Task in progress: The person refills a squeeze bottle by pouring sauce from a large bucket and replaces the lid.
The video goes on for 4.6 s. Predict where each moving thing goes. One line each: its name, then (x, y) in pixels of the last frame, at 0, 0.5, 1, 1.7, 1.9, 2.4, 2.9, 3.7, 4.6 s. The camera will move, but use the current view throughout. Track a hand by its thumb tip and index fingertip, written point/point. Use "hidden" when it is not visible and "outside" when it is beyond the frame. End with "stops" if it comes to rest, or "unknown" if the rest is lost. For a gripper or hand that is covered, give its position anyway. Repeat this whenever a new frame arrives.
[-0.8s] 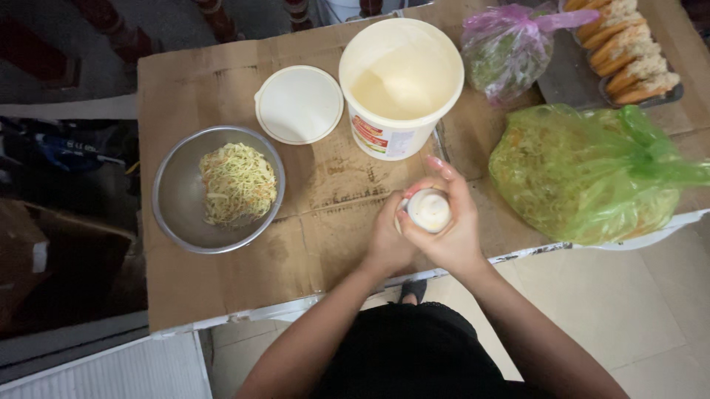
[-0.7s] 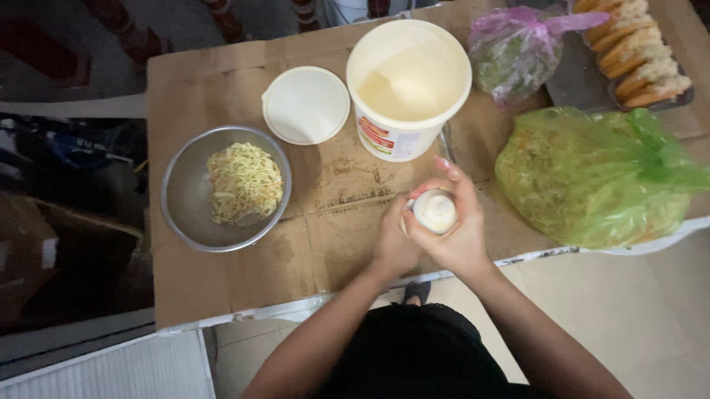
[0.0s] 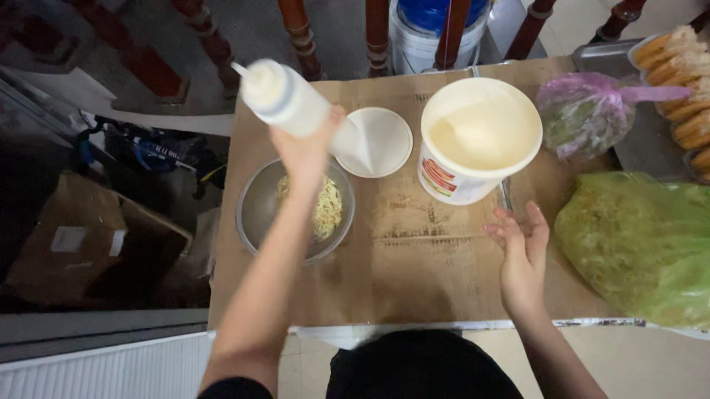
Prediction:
white squeeze bottle: (306, 115) (283, 77) (262, 81) (255, 101) stops
white sauce bucket with red label: (476, 141) (476, 141) (476, 141) (414, 125) (410, 132) (419, 136) (419, 137) (420, 132) (422, 129)
left hand: (336, 112)/(304, 97) (305, 85)/(273, 68) (280, 92)/(246, 77) (369, 131)/(364, 130) (366, 139)/(360, 134) (384, 143)/(375, 135) (394, 149)/(387, 139) (392, 147)/(381, 140) (389, 144)/(376, 136)
right hand: (511, 224)/(529, 204) (478, 218)/(505, 190) (452, 201)/(501, 158) (453, 171)/(489, 126) (457, 183)/(473, 134) (422, 219)/(468, 173) (418, 230)/(439, 184) (506, 201)/(476, 165) (475, 215)/(475, 154)

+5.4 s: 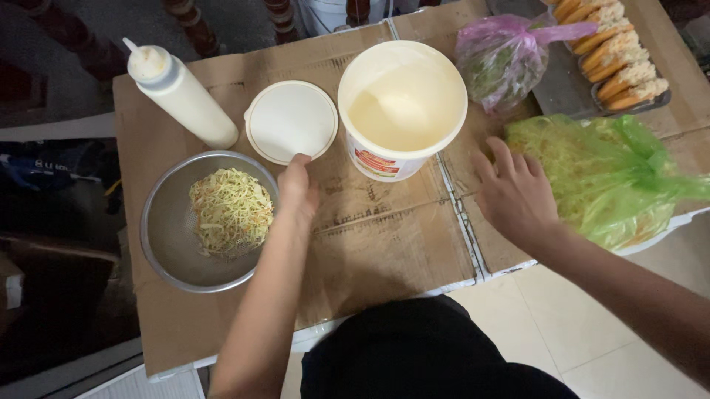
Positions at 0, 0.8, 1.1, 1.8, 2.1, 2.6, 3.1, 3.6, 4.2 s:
round white plastic lid: (292, 122) (322, 84) (328, 85) (356, 48) outside (465, 90) (456, 90) (463, 72) (470, 83)
left hand: (307, 158)/(303, 160) (306, 125)/(309, 124) (309, 120)/(308, 124) (329, 67)/(309, 60) (386, 85)/(385, 56) (401, 159)/(434, 135) (445, 66)/(420, 35) (455, 69)/(436, 12) (449, 64)/(439, 7)
right hand: (482, 190)/(477, 153) (479, 188)/(481, 173) (481, 189)/(481, 175) (502, 194)/(500, 182) (496, 198)/(495, 186) (503, 188)/(503, 177) (453, 59)/(453, 33) (460, 45)/(455, 27) (510, 56)/(518, 46)

